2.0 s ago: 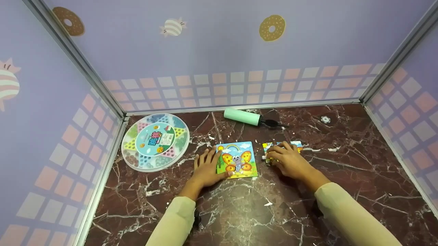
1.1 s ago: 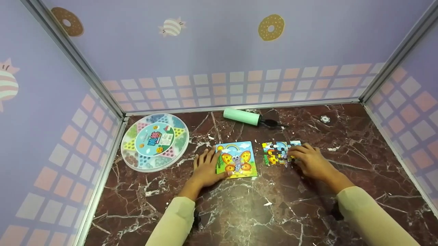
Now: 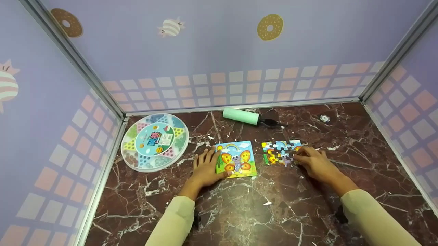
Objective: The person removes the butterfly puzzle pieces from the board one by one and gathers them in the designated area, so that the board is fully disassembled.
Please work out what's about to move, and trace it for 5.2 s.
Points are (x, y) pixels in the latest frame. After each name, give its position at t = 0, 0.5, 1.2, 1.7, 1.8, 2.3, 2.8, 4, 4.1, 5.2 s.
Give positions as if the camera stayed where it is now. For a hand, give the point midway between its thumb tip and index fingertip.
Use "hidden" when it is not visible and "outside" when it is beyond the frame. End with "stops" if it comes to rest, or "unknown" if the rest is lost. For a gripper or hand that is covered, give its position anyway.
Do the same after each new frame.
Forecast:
right hand: (292, 157) (293, 156) (291, 157) (290, 157) (288, 156) (267, 153) (244, 159) (222, 165) stops

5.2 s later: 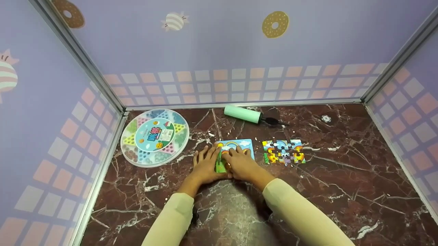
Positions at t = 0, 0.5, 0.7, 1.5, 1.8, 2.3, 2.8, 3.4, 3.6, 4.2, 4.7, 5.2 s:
green grass corner puzzle piece: (221, 168) (221, 168) (221, 168) (221, 168) (222, 168) (223, 167) (229, 165) (242, 163) (246, 163) (257, 165) (266, 168) (270, 170)
right hand: (223, 164) (224, 164) (224, 164) (223, 162) (221, 163) (222, 162) (229, 162) (241, 160) (245, 160) (257, 163) (266, 168) (270, 169)

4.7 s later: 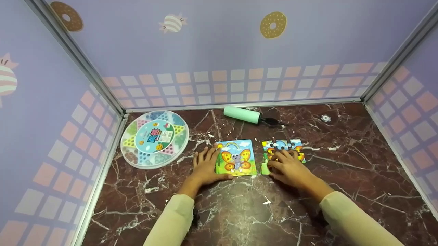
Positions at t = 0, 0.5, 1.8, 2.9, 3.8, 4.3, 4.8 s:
right hand: (266, 168) (270, 170) (270, 170) (270, 170) (268, 170) (256, 161) (244, 161)

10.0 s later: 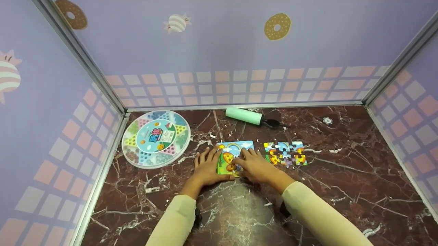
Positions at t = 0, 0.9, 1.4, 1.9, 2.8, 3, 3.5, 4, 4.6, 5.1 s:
orange lower wing puzzle piece: (232, 168) (238, 167) (247, 166) (258, 166) (278, 168) (280, 170) stops
right hand: (233, 166) (239, 164) (247, 164) (256, 163) (276, 165) (280, 166) (283, 169) stops

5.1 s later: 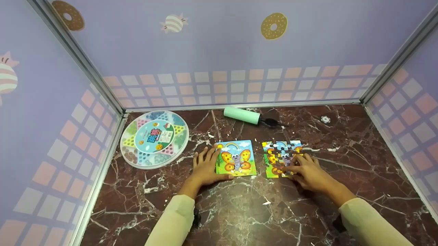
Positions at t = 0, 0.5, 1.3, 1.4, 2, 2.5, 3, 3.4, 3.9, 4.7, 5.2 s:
right hand: (281, 170) (282, 170) (282, 171) (282, 171) (277, 168) (269, 161) (255, 160) (248, 162) (242, 164) stops

